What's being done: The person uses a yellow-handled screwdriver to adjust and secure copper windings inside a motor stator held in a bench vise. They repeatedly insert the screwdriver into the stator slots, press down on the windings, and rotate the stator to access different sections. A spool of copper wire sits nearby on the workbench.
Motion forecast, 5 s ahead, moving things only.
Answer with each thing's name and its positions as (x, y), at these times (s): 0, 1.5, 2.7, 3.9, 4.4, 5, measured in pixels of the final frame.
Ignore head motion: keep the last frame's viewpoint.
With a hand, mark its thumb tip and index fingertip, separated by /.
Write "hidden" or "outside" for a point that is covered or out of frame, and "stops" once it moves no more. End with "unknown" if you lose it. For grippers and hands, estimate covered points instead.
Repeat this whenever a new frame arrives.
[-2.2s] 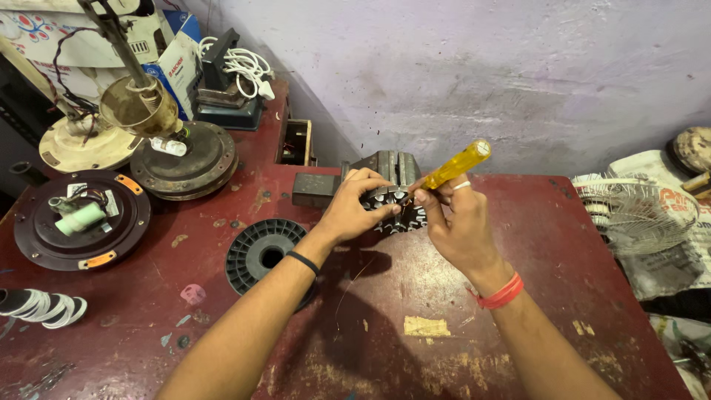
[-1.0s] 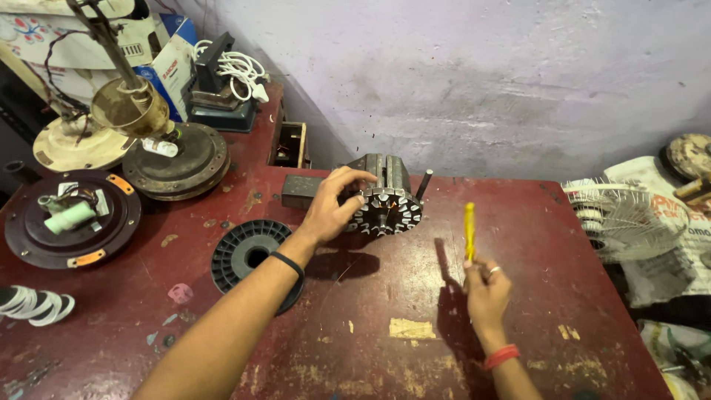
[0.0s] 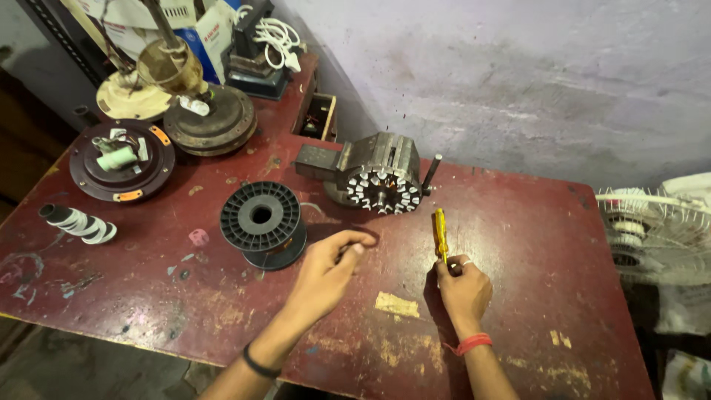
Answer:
thin copper wire strand: hidden (389, 194) (379, 171) (380, 206) (374, 224) (370, 242)
left hand: (359, 247)/(370, 241) (318, 316)/(349, 289) (377, 183)/(383, 194) (394, 214)/(401, 236) (376, 245)/(375, 272) (364, 271)/(362, 298)
right hand: (440, 260)/(448, 262) (389, 187)/(386, 200) (394, 154)/(394, 155) (386, 161)/(389, 161) (392, 165)/(392, 163) (371, 194)/(391, 151)

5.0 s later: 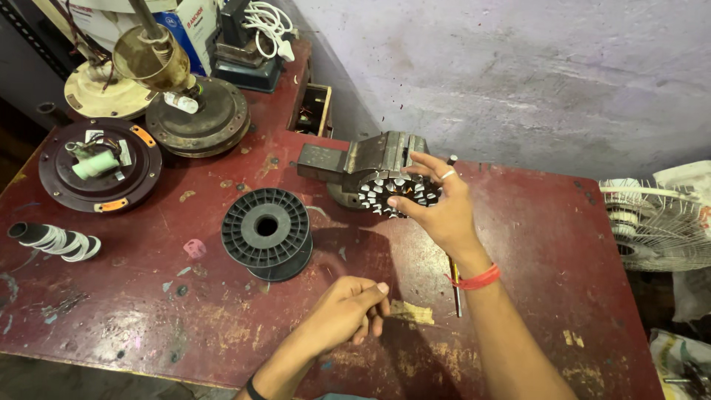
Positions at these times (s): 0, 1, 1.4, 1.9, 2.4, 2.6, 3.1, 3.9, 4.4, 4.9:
yellow-handled screwdriver: (454, 270) (454, 270) (454, 270) (451, 260) (565, 232) (513, 199) (458, 196) (425, 209) (410, 133) (449, 136)
thin copper wire strand: (391, 256) (376, 260) hidden hidden hidden hidden hidden hidden hidden hidden
left hand: (384, 284)/(382, 314) (358, 308)/(346, 335) (326, 338)/(309, 368) (343, 288)/(321, 254) (366, 267)/(383, 262) (355, 276)/(376, 271) (352, 289)/(373, 285) (364, 295)/(384, 293) (364, 297)/(383, 295) (370, 302)/(391, 299)
right hand: (391, 203)/(411, 156) (392, 196)/(403, 173) (454, 203)/(460, 192) (451, 286)/(460, 277) (498, 239)/(504, 227) (444, 201)/(451, 190) (413, 193)/(421, 189) (399, 201)/(409, 202) (394, 171)/(404, 172) (414, 161)/(423, 164)

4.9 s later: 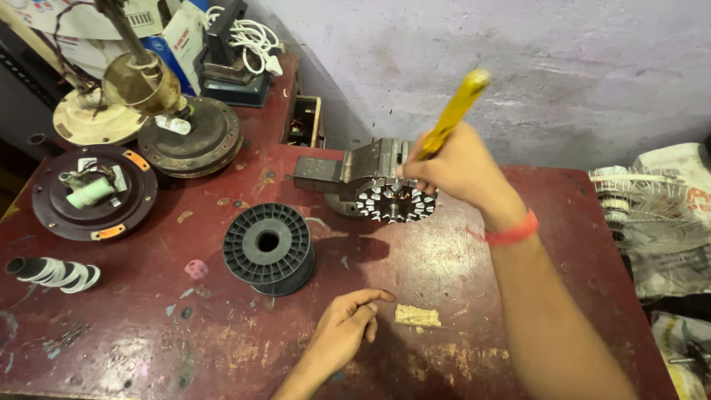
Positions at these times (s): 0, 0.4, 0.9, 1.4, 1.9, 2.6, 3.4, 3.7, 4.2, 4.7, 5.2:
yellow-handled screwdriver: (435, 139) (477, 237) (450, 284) stops
thin copper wire strand: hidden hidden hidden (393, 229) (400, 202) (394, 175) (402, 227) (396, 238) (394, 234) (390, 246) (385, 263)
left hand: (372, 305)/(392, 300) (360, 347)/(376, 346) (349, 389)/(364, 392) (352, 245)/(367, 221) (390, 202)/(390, 199) (383, 186)/(388, 195) (400, 245)/(412, 247) (389, 276)/(402, 273) (382, 292)/(396, 285) (381, 297)/(395, 291) (368, 308)/(385, 310)
right hand: (404, 164)/(413, 166) (465, 256)/(481, 273) (437, 251)/(437, 247) (390, 245)/(387, 243) (407, 204)/(405, 196) (401, 162)/(402, 157) (404, 171)/(404, 175) (404, 174)/(401, 179) (411, 176)/(412, 153) (393, 196)/(402, 163) (396, 198)/(405, 167)

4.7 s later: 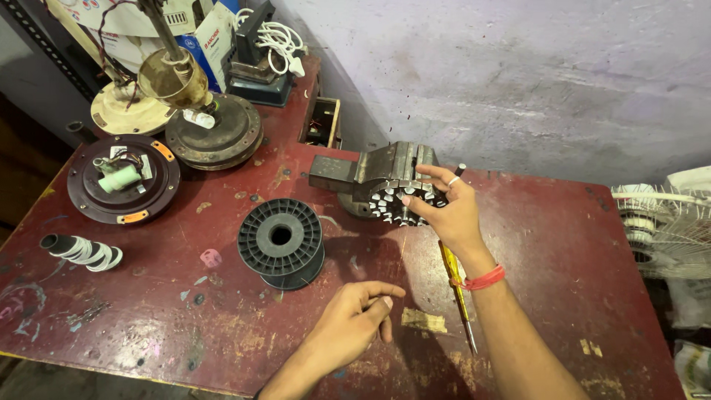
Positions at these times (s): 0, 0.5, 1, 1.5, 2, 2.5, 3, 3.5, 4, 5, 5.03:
black spool of copper wire: (281, 243) (281, 243) (281, 243) (281, 243) (283, 240) (257, 241) (159, 259) (244, 291) stops
thin copper wire strand: (400, 250) (393, 267) (402, 247) (410, 229) (399, 254) (398, 273) hidden hidden hidden (432, 208) (432, 207)
left hand: (388, 300)/(402, 296) (374, 310)/(391, 314) (362, 314)/(376, 320) (345, 371)/(364, 368) (311, 278)/(309, 231) (218, 214)/(224, 206) (177, 262)/(109, 230) (299, 307)/(260, 242) (402, 228)/(420, 203) (389, 202)/(408, 177) (389, 202)/(406, 176)
right hand: (406, 201)/(417, 169) (409, 204)/(419, 173) (421, 202)/(424, 173) (420, 230)/(413, 223) (380, 324)/(371, 318) (395, 330)/(383, 335) (405, 343)/(392, 347) (389, 357)/(381, 354) (387, 348)/(375, 341) (462, 215)/(446, 213) (462, 215)/(446, 213)

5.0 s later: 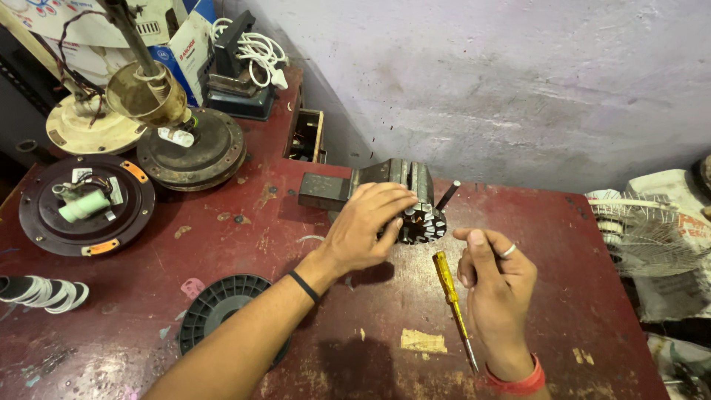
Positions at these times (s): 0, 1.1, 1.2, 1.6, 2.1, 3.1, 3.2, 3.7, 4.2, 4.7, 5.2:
thin copper wire strand: (444, 230) (410, 230) (404, 223) (407, 222) (403, 224) (430, 240) (432, 242) (427, 252) (425, 261) (425, 270) (424, 269)
right hand: (478, 238)/(459, 235) (408, 238)/(421, 220) (403, 232)/(412, 215) (404, 224)/(409, 217) (405, 230)/(406, 220) (441, 256)/(437, 250) (443, 257)/(438, 250) (435, 274)/(430, 271) (431, 288)/(429, 285) (432, 307)/(428, 302) (440, 307)/(432, 304)

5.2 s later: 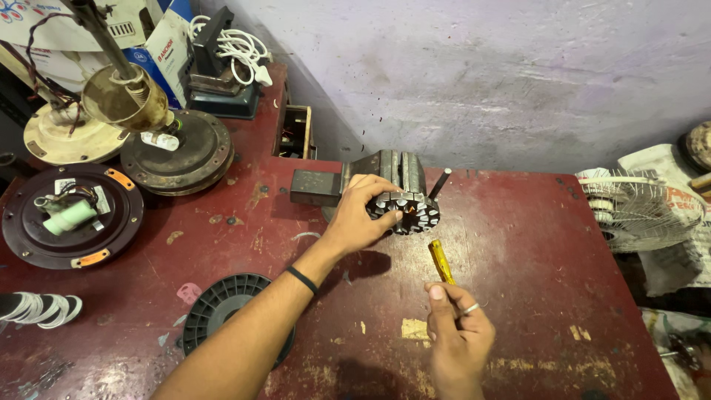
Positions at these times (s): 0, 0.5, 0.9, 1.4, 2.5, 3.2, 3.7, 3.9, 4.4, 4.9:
thin copper wire strand: (418, 258) (415, 259) (413, 258) (429, 218) (418, 201) (420, 207) (413, 218) (417, 224) (420, 236) (417, 234)
left hand: (398, 216)/(397, 194) (407, 231)/(406, 214) (404, 230)/(403, 220) (398, 221)/(388, 213) (391, 213)/(391, 191) (390, 220)/(395, 193) (392, 222)/(397, 193) (394, 221)/(397, 193) (396, 217)/(396, 193) (391, 214)/(395, 193)
right hand: (435, 294)/(427, 292) (428, 299)/(421, 297) (426, 298)/(419, 296) (447, 224)/(446, 222) (425, 199)/(424, 200) (427, 207)/(427, 207) (420, 220)/(421, 220) (424, 231)/(424, 229) (429, 248)/(430, 246) (424, 244)/(423, 243)

